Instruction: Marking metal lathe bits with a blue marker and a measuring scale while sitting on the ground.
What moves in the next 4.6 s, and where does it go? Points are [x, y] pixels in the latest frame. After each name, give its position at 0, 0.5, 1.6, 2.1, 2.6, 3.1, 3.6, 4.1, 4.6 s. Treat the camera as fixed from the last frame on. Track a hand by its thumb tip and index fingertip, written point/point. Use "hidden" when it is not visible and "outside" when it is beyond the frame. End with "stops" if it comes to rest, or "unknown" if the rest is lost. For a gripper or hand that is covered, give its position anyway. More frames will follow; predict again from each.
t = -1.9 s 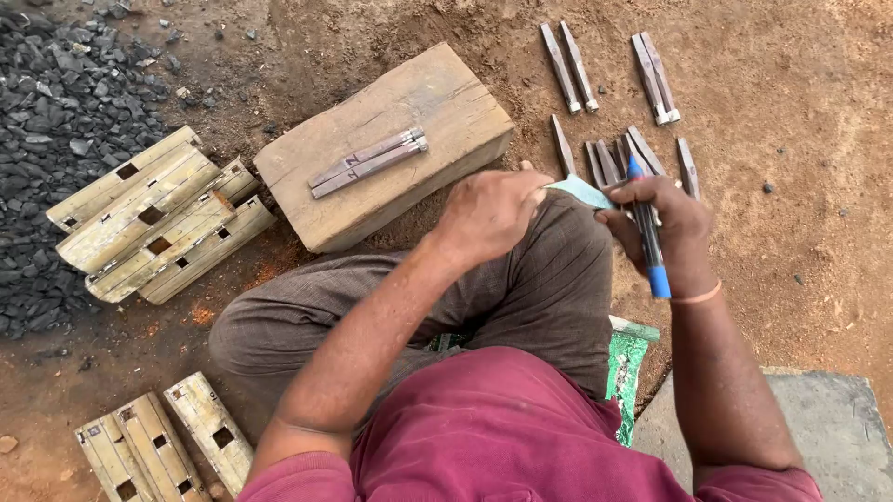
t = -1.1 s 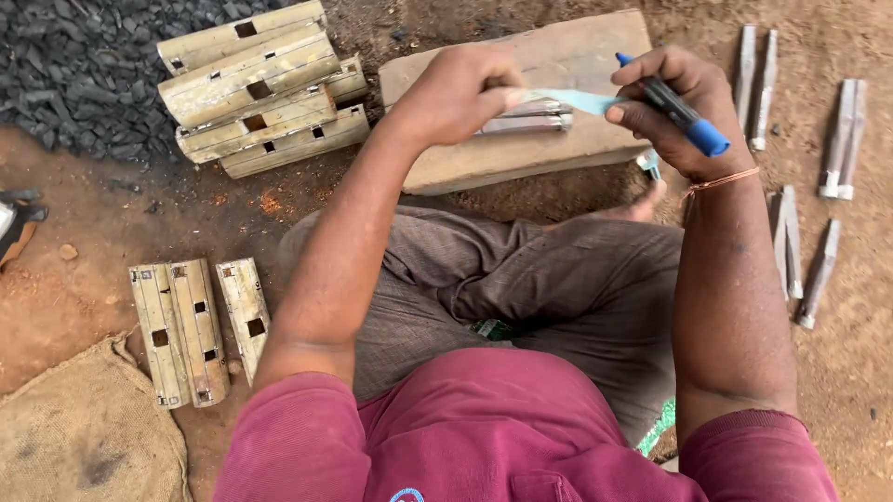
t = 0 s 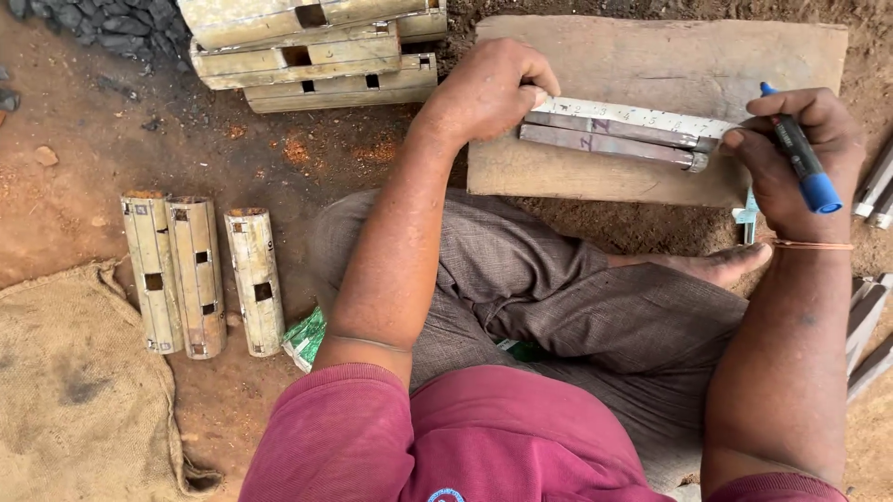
blue and black marker: [800, 151] [770, 143] [770, 150] [753, 149] [739, 152] [737, 161] [772, 188] [743, 204] [778, 183]
blue and white measuring tape: [631, 116] [612, 112] [614, 118] [601, 116] [595, 118] [595, 125] [618, 156] [601, 173] [620, 136]
left hand: [540, 94]/[553, 91] [515, 102]/[525, 98] [513, 97]/[523, 98] [509, 95]/[509, 94] [499, 101]/[501, 90] [502, 109]/[506, 96] [519, 132]/[525, 131] [495, 150]/[501, 122] [529, 131]/[551, 112]
right hand: [735, 130]/[759, 113] [714, 125]/[738, 106] [714, 134]/[731, 116] [712, 131]/[726, 118] [698, 130]/[714, 114] [699, 144]/[714, 123] [725, 168]/[734, 152] [694, 197]/[708, 172] [717, 151]/[753, 131]

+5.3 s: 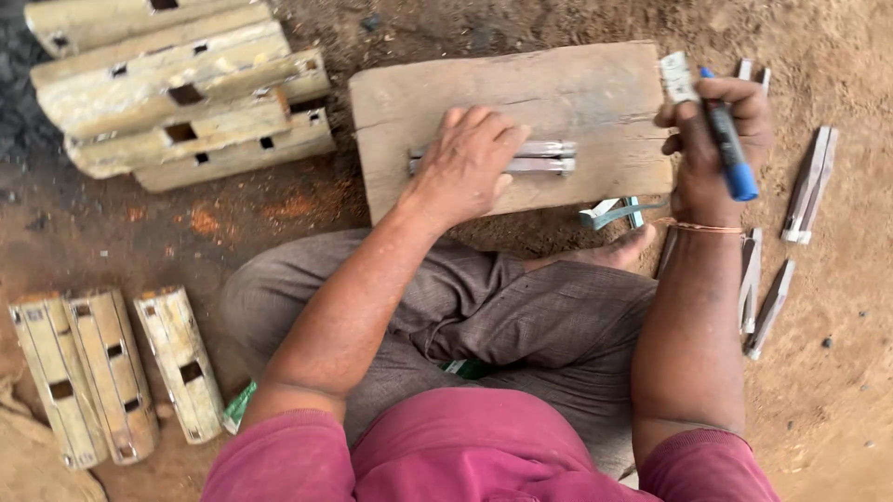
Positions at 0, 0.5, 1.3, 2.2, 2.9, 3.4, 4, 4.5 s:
blue and black marker: [727, 135] [628, 136] [613, 134] [654, 119] [618, 140] [662, 156] [624, 148] [620, 145]
blue and white measuring tape: [678, 84] [593, 102] [576, 98] [625, 78] [579, 102] [617, 126] [589, 114] [593, 114]
pair of marked metal bits: [494, 158] [508, 146] [503, 144] [525, 140] [538, 159] stops
left hand: [502, 181]/[524, 127] [509, 178]/[512, 148] [501, 172]/[505, 150] [501, 164]/[505, 143] [490, 149]/[481, 115] [434, 154]/[439, 153] [413, 155]/[412, 134] [407, 154]/[405, 138]
right hand: [687, 91]/[702, 94] [597, 118]/[600, 102] [586, 118]/[584, 100] [632, 94]/[636, 77] [592, 125]/[597, 101] [623, 137]/[630, 129] [599, 127]/[598, 112] [602, 135]/[598, 109]

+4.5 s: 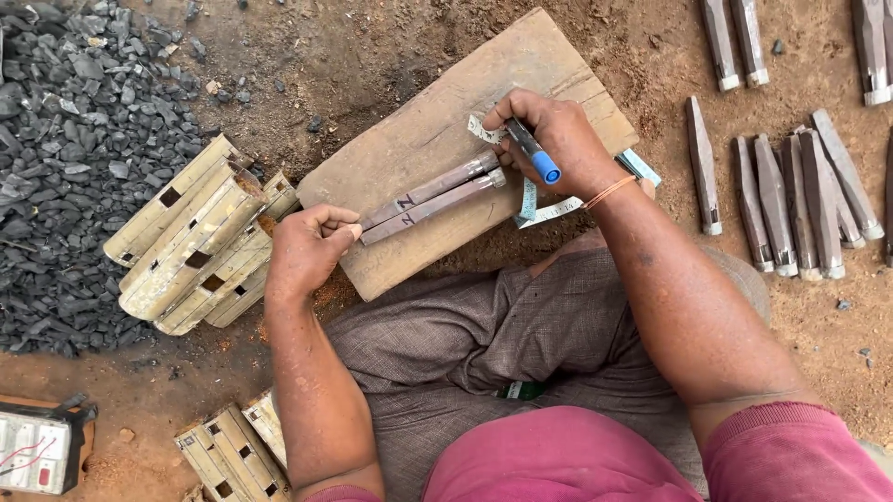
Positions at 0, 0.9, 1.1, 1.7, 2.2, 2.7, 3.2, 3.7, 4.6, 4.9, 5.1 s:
blue and black marker: [530, 148] [541, 202] [527, 205] [587, 141] [576, 141] [563, 134] [579, 136] [593, 134] [567, 138] [561, 140] [560, 139]
blue and white measuring tape: [488, 132] [469, 202] [461, 205] [467, 173] [458, 175] [452, 171] [461, 172] [470, 174] [449, 176] stops
left hand: [357, 231]/[354, 217] [446, 214]/[450, 203] [444, 209]/[441, 207] [394, 202]/[395, 206] [386, 207]/[386, 203] [380, 207]/[379, 204] [388, 204]/[388, 199] [396, 206]/[394, 207] [379, 211]/[374, 207] stops
right hand: [510, 146]/[490, 127] [498, 209]/[495, 196] [487, 208]/[484, 197] [546, 144]/[544, 129] [549, 134]/[540, 122] [540, 132]/[526, 115] [555, 123]/[544, 121] [561, 133]/[559, 126] [538, 126]/[527, 117] [536, 140]/[525, 120] [532, 141]/[524, 120]

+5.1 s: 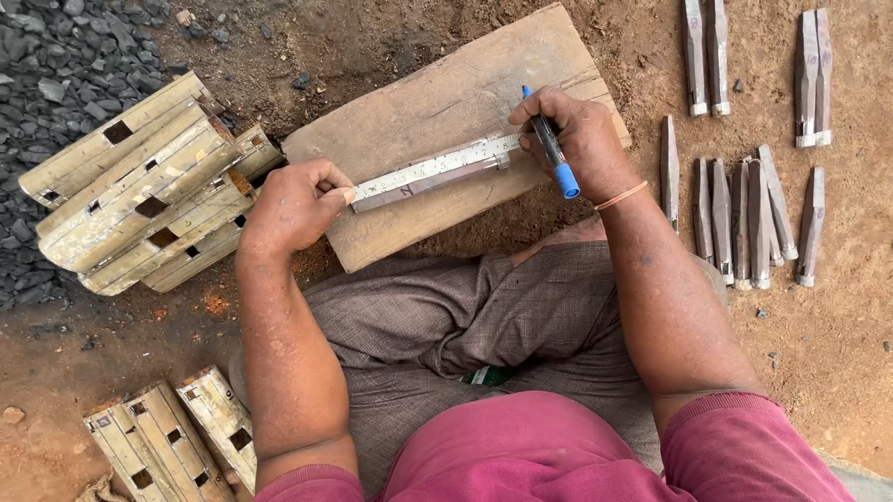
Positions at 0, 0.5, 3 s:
blue and black marker: [550, 144] [610, 83] hidden
blue and white measuring tape: [435, 166] [524, 33] [640, 427]
left hand: [354, 197]/[345, 191] [417, 191]/[394, 134] [388, 466]/[387, 439]
right hand: [522, 142]/[517, 120] [593, 66]/[588, 48] unknown

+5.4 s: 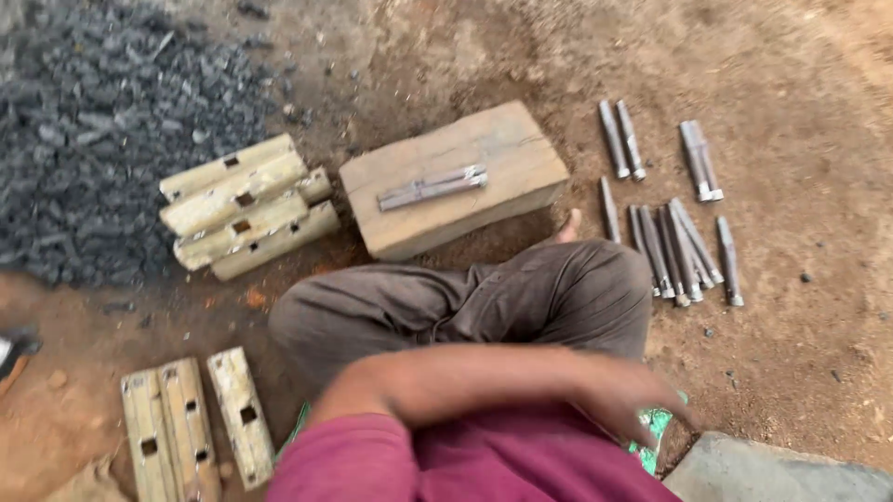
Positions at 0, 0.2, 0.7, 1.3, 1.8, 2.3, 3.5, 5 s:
blue and black marker: hidden [639, 276] [520, 233] [437, 204] [481, 196] [670, 158] [695, 215] [666, 286]
blue and white measuring tape: hidden [616, 311] [522, 321] stops
pair of marked metal bits: [431, 188] [431, 188] [470, 194] [404, 190] [448, 171] [651, 133] [629, 171] [629, 171]
tapered metal bit: [610, 211] [610, 211] [610, 211] [610, 211] [610, 211] [610, 211] [658, 191] [339, 217]
left hand: [650, 451]/[701, 428] [450, 337]/[463, 306] [498, 188]/[494, 183] [380, 190]/[365, 168] [390, 168]/[376, 156] [395, 170]/[376, 165] [402, 173]/[382, 160] [317, 189]/[326, 202]
right hand: [821, 202]/[816, 170] [606, 270]/[595, 249] [578, 247]/[559, 248] [430, 194]/[418, 190] [476, 187]/[464, 177] [658, 157]/[671, 143] [665, 206]/[672, 191] [652, 279]/[671, 268]

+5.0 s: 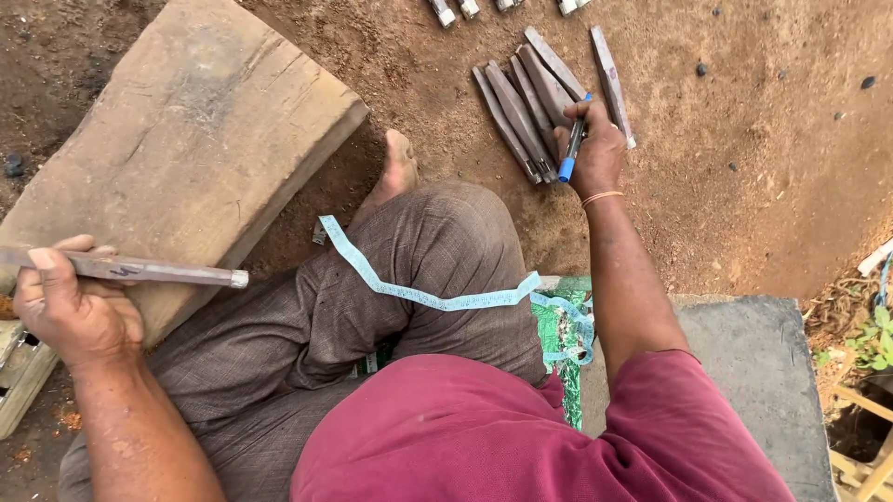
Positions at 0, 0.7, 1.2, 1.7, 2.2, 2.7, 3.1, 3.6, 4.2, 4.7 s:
blue and black marker: [575, 139] [631, 151] [543, 127] [258, 179] [242, 210] [254, 198] [288, 146] [308, 125] [293, 127] [295, 124]
tapered metal bit: [123, 268] [130, 283] [189, 243] [203, 200] [179, 203] [202, 208] [224, 202] [225, 192] [219, 189] [219, 188]
tapered metal bit: [548, 92] [584, 125] [481, 71] [200, 186] [181, 187] [197, 192] [213, 186] [209, 177] [203, 168] [205, 170]
left hand: [48, 262]/[87, 258] [39, 278]/[84, 274] [114, 225]/[148, 216] [143, 170]/[179, 178] [136, 167]/[167, 178] [102, 202]/[111, 221] [237, 220]/[184, 176] [235, 209]/[211, 196] stops
right hand: [557, 134]/[576, 115] [598, 134]/[605, 125] [501, 129]/[522, 104] [226, 205]/[218, 175] [219, 243]/[206, 201] [252, 207]/[221, 188] [272, 152]/[245, 135] [285, 132]/[270, 111] [274, 140]/[249, 115] [276, 139]/[255, 117]

